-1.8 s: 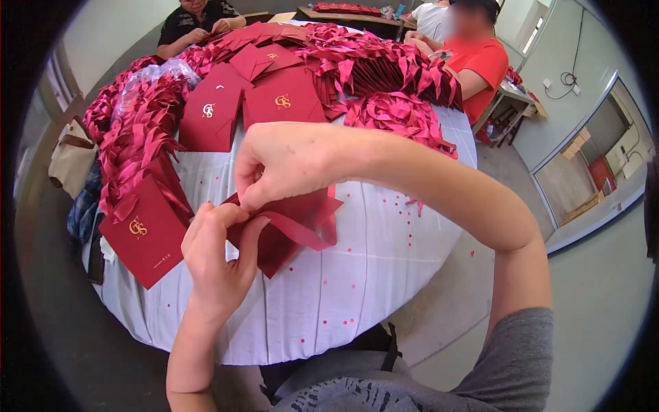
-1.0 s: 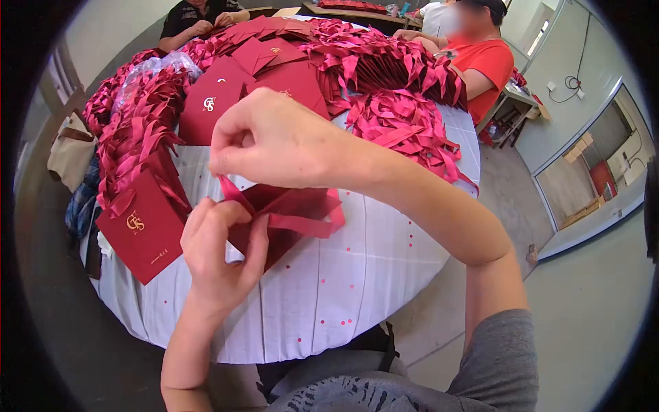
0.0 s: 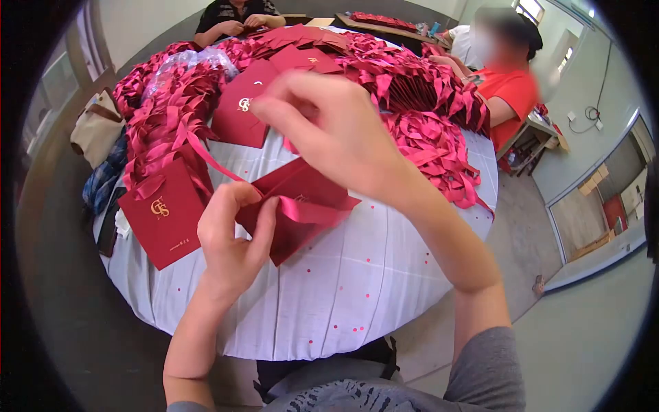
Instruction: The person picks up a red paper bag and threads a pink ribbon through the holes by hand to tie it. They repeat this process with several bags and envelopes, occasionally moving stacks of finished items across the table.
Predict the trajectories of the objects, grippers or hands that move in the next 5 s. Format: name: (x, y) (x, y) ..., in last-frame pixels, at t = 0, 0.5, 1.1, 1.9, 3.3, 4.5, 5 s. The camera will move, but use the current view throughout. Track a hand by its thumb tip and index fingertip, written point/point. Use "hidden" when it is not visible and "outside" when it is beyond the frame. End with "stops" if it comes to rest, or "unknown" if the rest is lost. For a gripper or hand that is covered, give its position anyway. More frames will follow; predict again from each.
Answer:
red paper bag with gold logo: (299, 211) (297, 206) (317, 210) (341, 196) (312, 196) (337, 203) (348, 211)
pink satin ribbon: (288, 209) (312, 197) (341, 193) (338, 235) (321, 226) (356, 228) (364, 244)
left hand: (271, 203)/(256, 199) (269, 204)/(256, 197) (280, 204)/(282, 195) (325, 173)/(338, 159) (316, 155)/(318, 150) (332, 176)/(344, 146) (337, 193)/(348, 165)
right hand: (259, 122)/(274, 127) (385, 196)/(385, 198) (451, 168)/(443, 160) (368, 190)/(361, 192) (337, 178)/(339, 186) (353, 178)/(363, 150) (359, 177)/(363, 174)

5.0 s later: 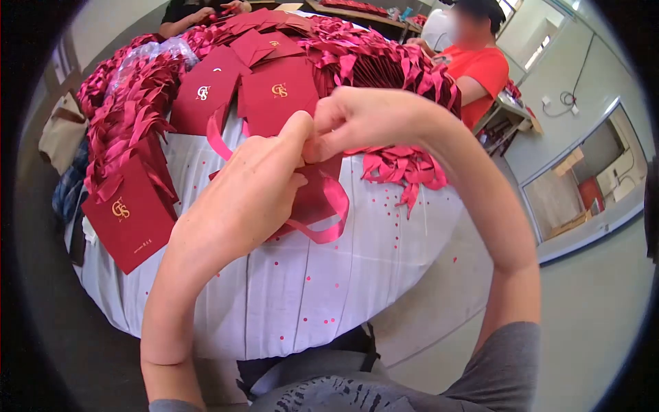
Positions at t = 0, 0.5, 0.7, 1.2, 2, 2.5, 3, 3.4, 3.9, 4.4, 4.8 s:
red paper bag with gold logo: (304, 198) (310, 203) (307, 195) (313, 191) (290, 197) (285, 210) (283, 213) (274, 217) (294, 205) (304, 204) (311, 206)
pink satin ribbon: (324, 233) (325, 195) (314, 175) (313, 140) (294, 161) (282, 167) (277, 171) (294, 110) (278, 123) (260, 133) (250, 149)
left hand: (292, 179)/(301, 147) (297, 180)/(305, 160) (291, 172)/(300, 153) (314, 178)/(301, 159) (255, 169)/(290, 141) (229, 153)/(243, 178) (229, 151)/(243, 163) (283, 171)/(309, 185) (243, 165)/(258, 148) (250, 202)/(269, 176) (252, 200)/(261, 192)
right hand: (316, 160)/(321, 157) (310, 116)/(304, 121) (315, 77)/(308, 88) (326, 109)/(302, 123) (316, 112)/(314, 134) (312, 126)/(322, 145) (319, 119)/(304, 139) (294, 174)/(278, 154) (307, 168)/(310, 159) (301, 192)/(312, 162) (339, 157)/(331, 151)

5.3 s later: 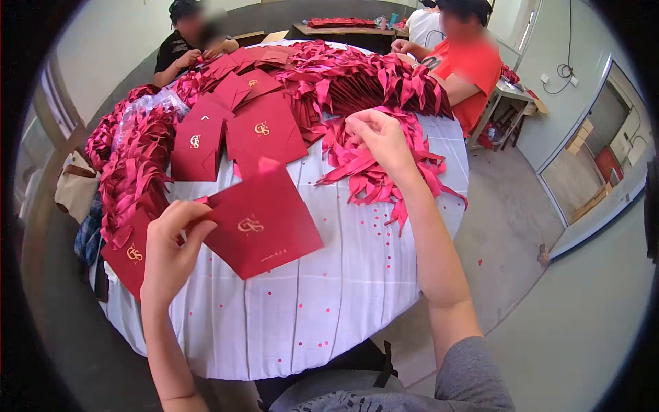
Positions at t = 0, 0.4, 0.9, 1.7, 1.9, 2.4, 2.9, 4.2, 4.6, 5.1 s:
red paper bag with gold logo: (259, 225) (250, 233) (243, 230) (234, 250) (231, 252) (219, 240) (209, 213) (226, 242) (232, 244) (239, 247)
pink satin ribbon: (268, 166) (252, 171) hidden hidden hidden hidden (182, 217) (191, 212) (193, 211) (198, 209)
pink satin ribbon: hidden hidden (334, 147) (241, 218) (239, 221) (242, 227) (246, 233) (252, 253) (250, 258) (252, 262)
left hand: (208, 228)/(208, 219) (202, 221)/(204, 220) (198, 223)/(206, 217) (200, 227)/(211, 222) (199, 228)/(208, 222) (203, 240)/(199, 222) (207, 243)/(201, 228) (214, 243)/(205, 228) stops
right hand: (342, 128)/(341, 125) (332, 181)/(335, 174) (328, 140)/(328, 139) (225, 221)/(229, 216) (223, 225)/(230, 220) (220, 230)/(231, 225) (221, 231)/(235, 231) (219, 218)/(228, 216) stops

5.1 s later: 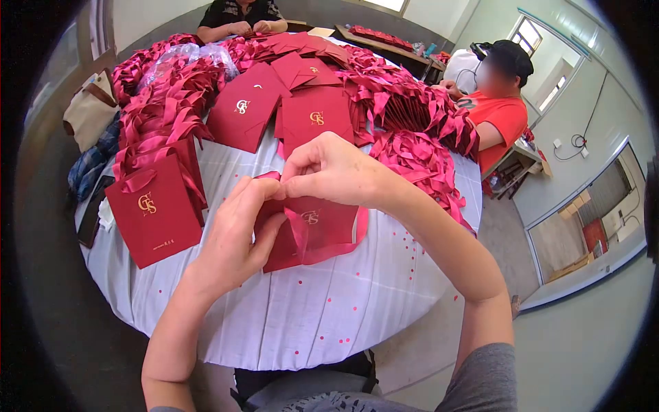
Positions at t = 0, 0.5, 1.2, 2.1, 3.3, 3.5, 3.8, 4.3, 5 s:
red paper bag with gold logo: (307, 229) (306, 233) (317, 234) (308, 230) (292, 211) (294, 212) (305, 188) (313, 206) (319, 206)
pink satin ribbon: (270, 176) (270, 179) (281, 191) hidden hidden hidden (323, 120) (335, 137) (344, 140)
pink satin ribbon: (314, 247) (313, 252) (273, 183) (303, 221) (334, 155) (337, 161) (329, 201) (324, 218) (337, 211)
left hand: (274, 219)/(279, 192) (277, 218)/(277, 197) (286, 228)/(283, 216) (279, 215)/(270, 201) (282, 161)/(275, 159) (291, 162)/(285, 162) (295, 151)/(297, 144) (312, 166)/(324, 157) (323, 177)/(329, 163)
right hand: (288, 192)/(288, 195) (285, 188)/(286, 192) (257, 131)/(258, 136) (296, 116)/(303, 122) (383, 147)/(378, 135) (388, 144)/(383, 131) (378, 159)/(355, 164) (342, 176)/(337, 192) (344, 182)/(346, 199)

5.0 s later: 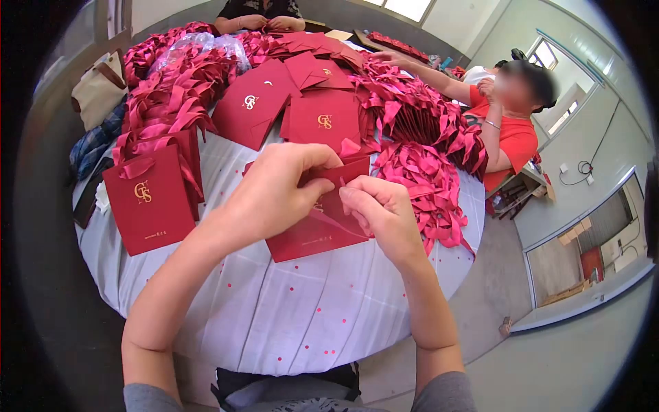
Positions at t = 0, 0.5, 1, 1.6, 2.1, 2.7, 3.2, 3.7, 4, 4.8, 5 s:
red paper bag with gold logo: (317, 214) (331, 216) (328, 217) (332, 221) (341, 227) (336, 236) (345, 236) (364, 263) (358, 276) (349, 287) (352, 290)
pink satin ribbon: (350, 147) (352, 149) (356, 152) (266, 175) (274, 174) (278, 181) hidden hidden hidden hidden hidden
pink satin ribbon: (335, 221) (353, 240) (351, 224) (352, 243) (360, 236) (356, 232) (358, 169) (372, 191) (377, 180) (380, 211) (381, 213)
left hand: (324, 184)/(331, 170) (329, 189)/(341, 171) (324, 186)/(343, 165) (329, 202)/(340, 174) (337, 205)/(340, 182) (340, 207)/(344, 190) (349, 223)/(345, 207) (359, 225)/(348, 220) (364, 230)/(350, 229) (369, 243)/(348, 244) (372, 249)/(351, 250)
right hand: (345, 192)/(346, 209) (347, 190)/(347, 209) (340, 189)/(350, 184) (360, 190)/(367, 186) (351, 194)/(357, 195) (347, 184)/(344, 186) (378, 116)/(376, 127) (374, 170)/(355, 182) (361, 191)/(361, 200) (385, 209)/(364, 215) (379, 204)/(366, 199)

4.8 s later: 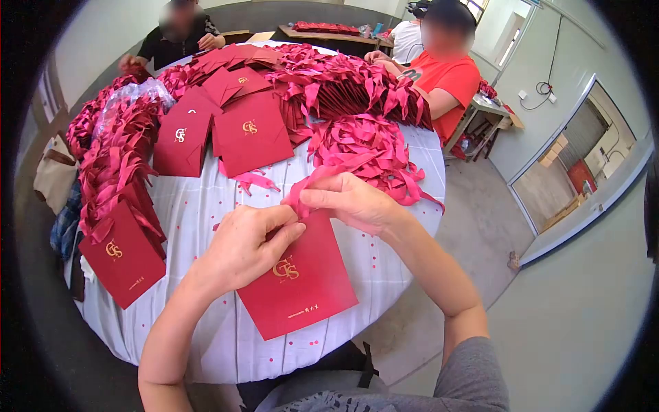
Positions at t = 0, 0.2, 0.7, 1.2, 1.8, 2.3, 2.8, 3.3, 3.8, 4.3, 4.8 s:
red paper bag with gold logo: (293, 276) (297, 279) (299, 288) (293, 276) (278, 238) (275, 243) (279, 267) (268, 263) (137, 293) (133, 298) (129, 290)
pink satin ribbon: (301, 196) (303, 197) (315, 195) (305, 200) (272, 210) (261, 221) (257, 223) (258, 230) (121, 261) (111, 271) (104, 264)
left hand: (297, 229)/(281, 237) (302, 234)/(285, 241) (304, 243)/(292, 247) (289, 240)/(289, 236) (208, 181)/(215, 171) (228, 191)/(223, 198) (216, 193)/(219, 183) (205, 212)/(201, 248) (87, 255)/(96, 244) (106, 281)/(84, 263) (93, 277)/(72, 256)
right hand: (303, 192)/(291, 204) (298, 189)/(289, 188) (315, 150)/(305, 160) (305, 191)/(289, 203) (307, 163)/(297, 178) (299, 174)/(291, 187) (289, 195)/(287, 197) (290, 191)/(290, 206) (135, 195)/(140, 211) (155, 245)/(158, 222) (145, 270)/(154, 257)

